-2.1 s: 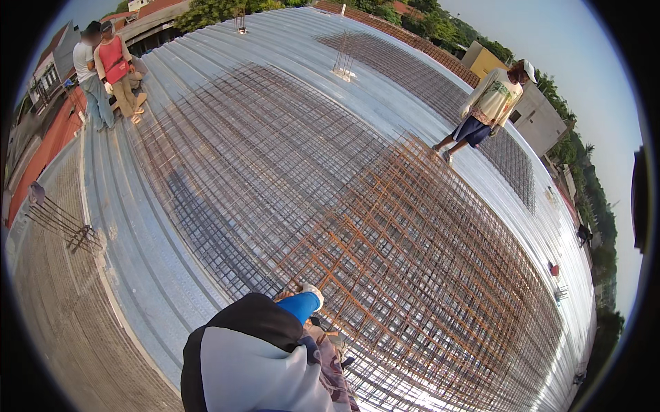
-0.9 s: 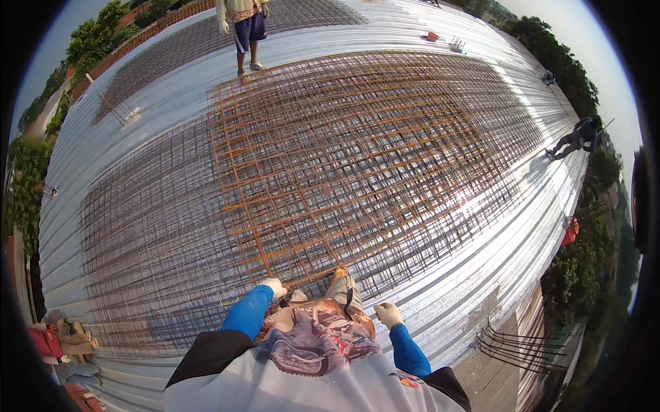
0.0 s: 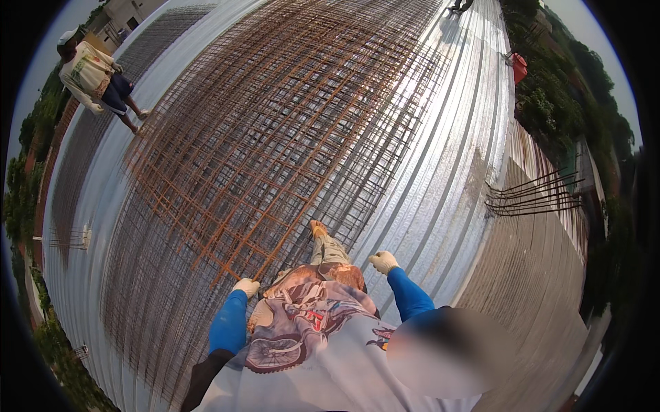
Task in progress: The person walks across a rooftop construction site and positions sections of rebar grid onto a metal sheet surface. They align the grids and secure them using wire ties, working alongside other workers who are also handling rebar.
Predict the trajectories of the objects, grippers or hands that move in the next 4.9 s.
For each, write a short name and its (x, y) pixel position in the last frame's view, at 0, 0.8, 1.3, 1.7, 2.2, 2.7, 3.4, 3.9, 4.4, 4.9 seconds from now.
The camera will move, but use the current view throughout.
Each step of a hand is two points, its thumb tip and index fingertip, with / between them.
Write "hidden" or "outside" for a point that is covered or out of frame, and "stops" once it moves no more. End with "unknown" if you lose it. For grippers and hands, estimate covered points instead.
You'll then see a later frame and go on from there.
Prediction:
rusty orange rebar mesh sheet: (270, 118) (265, 126) (244, 143) (234, 144) (233, 147) (229, 144) (243, 140) (263, 130) stops
left hand: (258, 284)/(252, 285) (274, 280)/(266, 284) (277, 284)/(276, 285) (278, 284)/(276, 285) (278, 285)/(275, 282) (270, 288)/(268, 288) (276, 293)/(275, 294) (268, 292)/(266, 291) (271, 286)/(268, 286) (270, 287)/(268, 287)

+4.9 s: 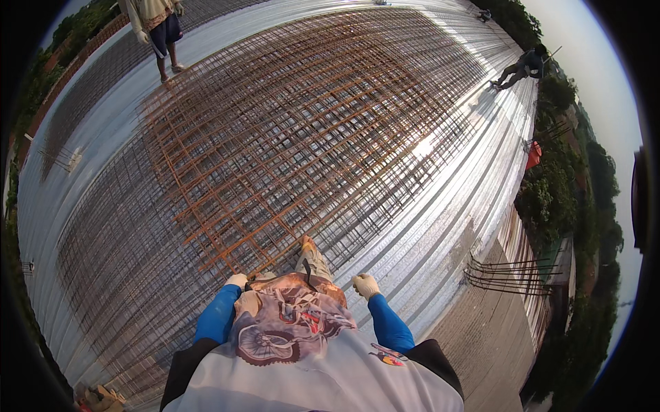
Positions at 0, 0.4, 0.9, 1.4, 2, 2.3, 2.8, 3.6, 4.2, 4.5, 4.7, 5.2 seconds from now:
rusty orange rebar mesh sheet: (297, 128) (303, 128) (300, 130) (306, 129) (299, 126) (307, 121) (321, 121) (293, 107) (292, 107) (297, 109) (308, 110) (308, 103)
left hand: (247, 283)/(244, 282) (246, 281)/(239, 279) (241, 284)/(236, 281) (247, 280)/(242, 278) (247, 280)/(242, 277) (239, 286)/(233, 285) (230, 293)/(223, 293) (234, 269)/(224, 275) (234, 282)/(239, 290) (233, 281)/(239, 288) (230, 284)/(233, 289) (226, 285)/(228, 292)
right hand: (351, 277)/(352, 283) (342, 283)/(343, 289) (345, 286)/(346, 291) (349, 278)/(351, 283) (345, 297)/(346, 304) (344, 264)/(341, 274) (313, 217)/(304, 226) (311, 220)/(307, 227) (307, 217)/(306, 223) (305, 217)/(302, 226) (308, 217)/(302, 226) (313, 215)/(299, 217)

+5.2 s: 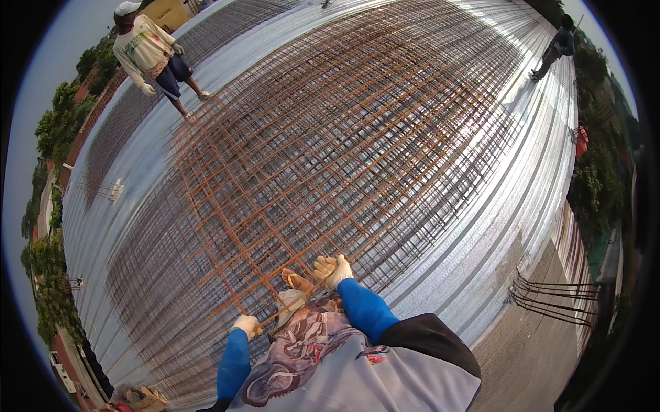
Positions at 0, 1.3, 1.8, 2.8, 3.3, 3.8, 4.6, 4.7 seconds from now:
rusty orange rebar mesh sheet: (328, 136) (287, 161) (292, 159) (297, 162) (288, 168) (279, 169) (283, 159) (282, 160)
left hand: (257, 324)/(259, 330) (271, 299)/(271, 300) (268, 298)/(269, 300) (263, 318)/(264, 326) (267, 311)/(269, 317) (273, 303)/(274, 306) (277, 299)/(275, 303) (278, 300)/(276, 303)
right hand: (343, 256)/(328, 258) (342, 221)/(338, 242) (343, 223)/(344, 234) (336, 250)/(340, 259) (343, 239)/(348, 245) (347, 231)/(345, 239) (353, 226)/(357, 231) (353, 226)/(357, 231)

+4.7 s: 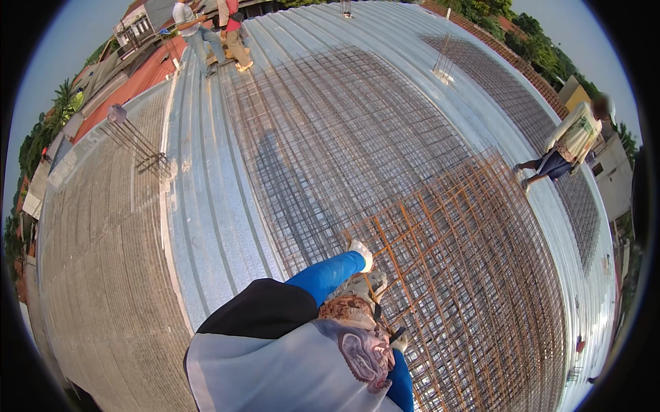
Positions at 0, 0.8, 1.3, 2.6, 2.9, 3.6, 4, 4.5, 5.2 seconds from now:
rusty orange rebar mesh sheet: (487, 290) (486, 284) (483, 278) (488, 335) (482, 326) (477, 325) (472, 319) (463, 312) (460, 312)
left hand: (366, 267)/(360, 262) (377, 274)/(376, 264) (380, 289)/(370, 275) (364, 291)/(351, 271) (363, 278)/(348, 259) (367, 282)/(349, 264) (362, 278)/(346, 261) stops
right hand: (402, 334)/(398, 338) (409, 330)/(403, 336) (400, 333)/(399, 334) (395, 325)/(389, 321) (396, 322)/(391, 322) (398, 322)/(394, 320) (396, 320)/(391, 321) (391, 323)/(388, 322) (390, 324)/(386, 323)

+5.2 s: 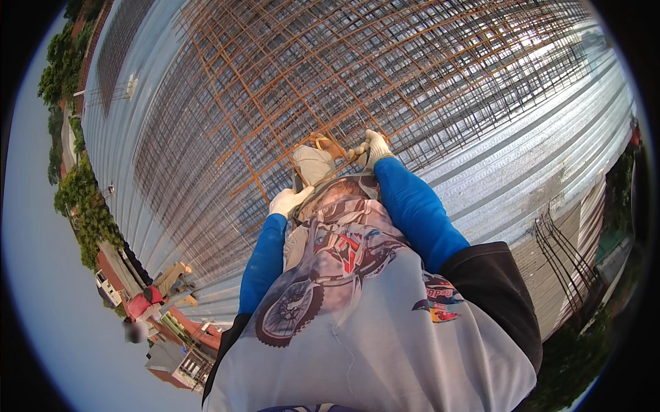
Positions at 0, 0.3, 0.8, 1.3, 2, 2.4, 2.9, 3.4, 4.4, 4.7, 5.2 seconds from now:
rusty orange rebar mesh sheet: (345, 41) (342, 38) (343, 36) (339, 35) (341, 33) (350, 24) (346, 16) (340, 14) (353, 21) stops

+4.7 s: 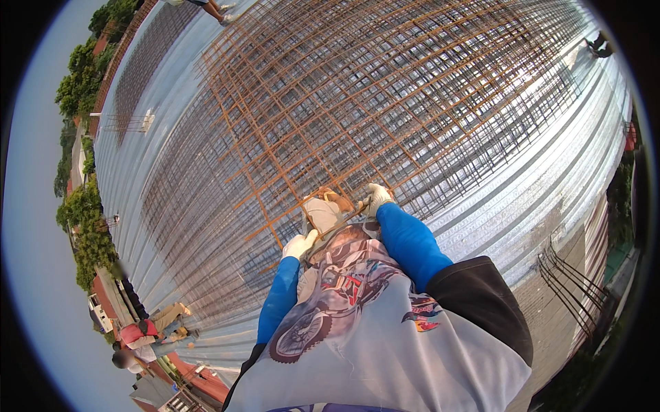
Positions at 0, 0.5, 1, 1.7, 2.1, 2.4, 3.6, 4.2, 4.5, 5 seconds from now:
rusty orange rebar mesh sheet: (361, 80) (358, 80) (356, 79) (353, 77) (352, 71) (343, 68) (342, 74) (333, 72) (328, 72) (328, 73)
left hand: (316, 231)/(307, 245) (316, 231)/(307, 245) (317, 232)/(308, 244) (321, 229)/(311, 242) (322, 229)/(312, 240) (323, 228)/(313, 240) (324, 229)/(314, 239) stops
right hand: (370, 183)/(369, 190) (370, 183)/(368, 190) (372, 182)/(367, 192) (376, 180)/(375, 188) (378, 180)/(374, 187) (377, 181)/(377, 187) (380, 180)/(378, 187) (378, 179)/(381, 187) stops

